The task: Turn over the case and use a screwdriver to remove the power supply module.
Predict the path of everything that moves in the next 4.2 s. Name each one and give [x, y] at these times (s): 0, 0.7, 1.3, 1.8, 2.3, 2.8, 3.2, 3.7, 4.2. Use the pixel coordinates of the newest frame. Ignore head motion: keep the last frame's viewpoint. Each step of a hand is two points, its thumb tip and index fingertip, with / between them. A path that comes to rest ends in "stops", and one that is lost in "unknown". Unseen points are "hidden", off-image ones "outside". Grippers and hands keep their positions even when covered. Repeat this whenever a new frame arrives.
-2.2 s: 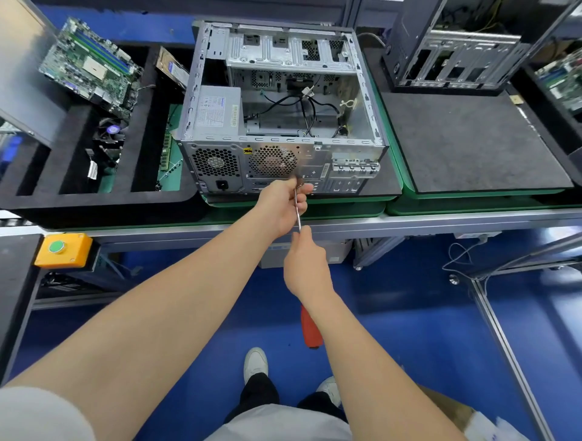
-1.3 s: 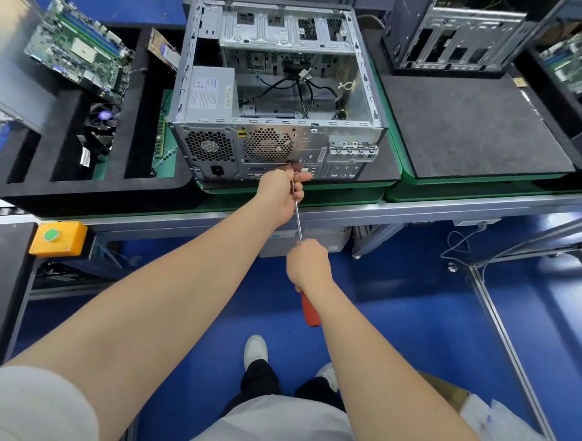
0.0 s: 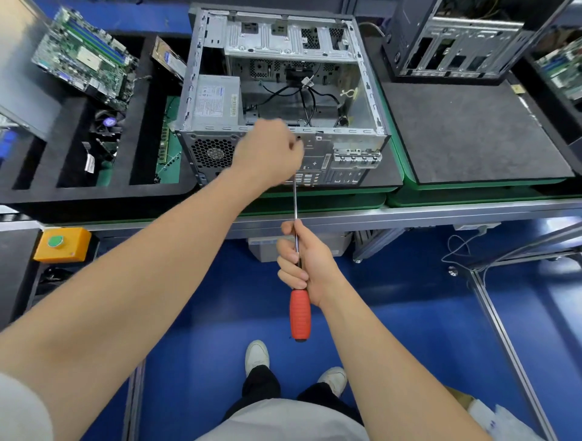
red-handled screwdriver: [298, 265] [310, 259] [304, 262] [309, 262] [299, 263] [311, 260] [314, 260] [317, 259] hidden
left hand: [295, 139]/[283, 163] [319, 160]/[283, 147] [310, 157]/[292, 145] [310, 157]/[292, 144] [310, 158]/[286, 147] [311, 158]/[291, 146] [310, 159]/[286, 140] [311, 158]/[296, 145] [311, 157]/[297, 146]
right hand: [293, 222]/[284, 236] [307, 232]/[305, 242] [297, 221]/[288, 227] [303, 227]/[288, 225] [294, 220]/[287, 225] [308, 228]/[300, 243] unknown

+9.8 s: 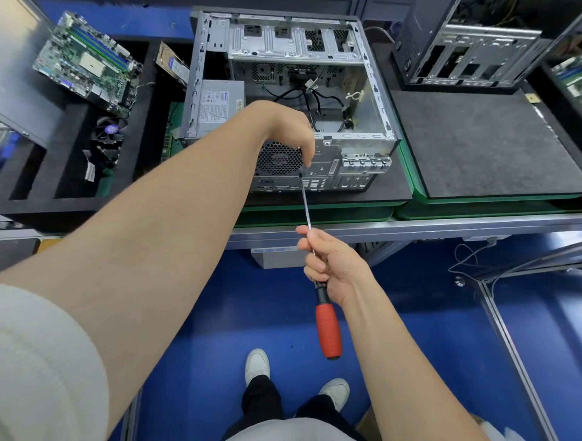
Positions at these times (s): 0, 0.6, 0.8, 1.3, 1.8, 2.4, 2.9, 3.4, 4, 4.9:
red-handled screwdriver: [317, 272] [325, 271] [327, 271] [328, 271] [326, 272] [328, 277] [317, 278] [207, 258] [194, 240] [276, 276]
small silver screw: [301, 175] [301, 176] [301, 176] [300, 178] [301, 176] [291, 181] [284, 186] [147, 168] [171, 161] hidden
left hand: [311, 165]/[304, 153] [321, 157]/[304, 143] [317, 125]/[316, 107] [300, 183]/[300, 185] [302, 180]/[311, 179] [303, 186]/[318, 182] [284, 202]/[298, 193] [153, 193]/[160, 185] [174, 173]/[183, 176] [257, 192]/[263, 186]
right hand: [308, 235]/[297, 234] [314, 243]/[299, 242] [318, 242]/[301, 241] [314, 240]/[302, 240] [314, 240]/[303, 240] [321, 245]/[306, 247] [306, 247]/[292, 251] [190, 243]/[175, 256] [184, 227]/[175, 239] [266, 259]/[266, 285]

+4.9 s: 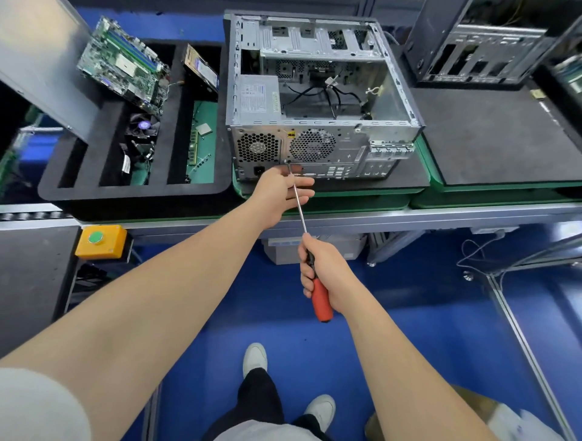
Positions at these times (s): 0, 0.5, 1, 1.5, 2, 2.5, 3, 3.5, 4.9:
left hand: [290, 178]/[296, 172] [292, 176]/[296, 169] [292, 179]/[299, 173] [290, 177]/[298, 174] [290, 176]/[301, 175] [293, 180]/[302, 176] [290, 177]/[301, 177] [292, 179]/[300, 172] [321, 134]/[289, 126]
right hand: [302, 237]/[303, 261] [302, 235]/[303, 259] [304, 236]/[304, 260] [304, 236]/[302, 258] [304, 233]/[295, 240] [307, 235]/[303, 251] [302, 238]/[299, 246] [303, 229]/[294, 235] [306, 246]/[304, 238]

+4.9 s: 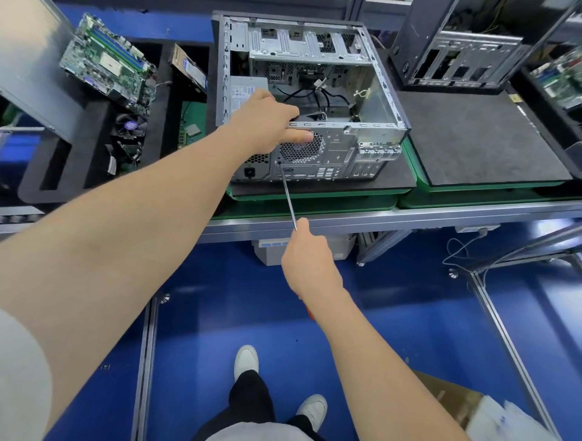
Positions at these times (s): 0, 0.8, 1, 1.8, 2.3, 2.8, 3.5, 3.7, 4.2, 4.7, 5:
left hand: [310, 136]/[279, 128] [313, 136]/[275, 129] [312, 135]/[274, 128] [313, 135]/[275, 127] [316, 133]/[278, 127] [306, 154]/[288, 129] [307, 150]/[303, 138] [305, 149]/[307, 132] [303, 149]/[308, 133] [303, 150]/[303, 134] [304, 150]/[302, 137]
right hand: [297, 246]/[295, 239] [300, 236]/[299, 237] [296, 233]/[296, 241] [312, 246]/[307, 232] [294, 224]/[280, 215] [302, 234]/[294, 233] [286, 228]/[278, 233] [287, 228]/[279, 237] [294, 235]/[283, 241] [297, 231]/[297, 243] [294, 238]/[283, 242]

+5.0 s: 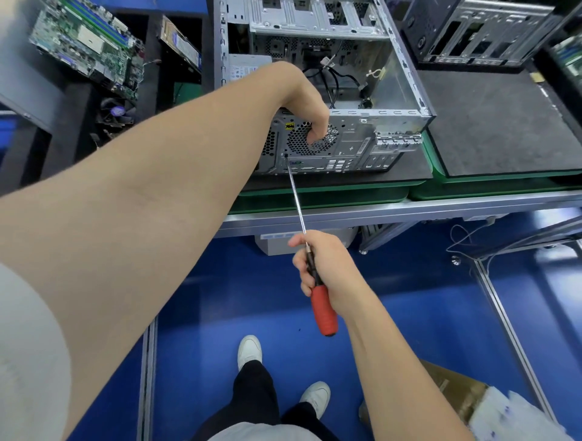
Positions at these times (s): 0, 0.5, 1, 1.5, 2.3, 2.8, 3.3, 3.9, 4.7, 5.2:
left hand: [314, 141]/[311, 125] [316, 142]/[311, 122] [315, 142]/[310, 124] [315, 141]/[312, 121] [315, 142]/[311, 128] [315, 141]/[311, 124] [314, 142]/[310, 127] [315, 142]/[310, 130] [269, 148]/[270, 149] [289, 162]/[297, 161]
right hand: [305, 241]/[293, 246] [301, 232]/[295, 246] [302, 229]/[295, 234] [310, 233]/[311, 248] [293, 228]/[287, 236] [309, 234]/[292, 234] [303, 226]/[299, 237] [301, 227]/[285, 228] [300, 226]/[299, 233] [301, 227]/[301, 234]

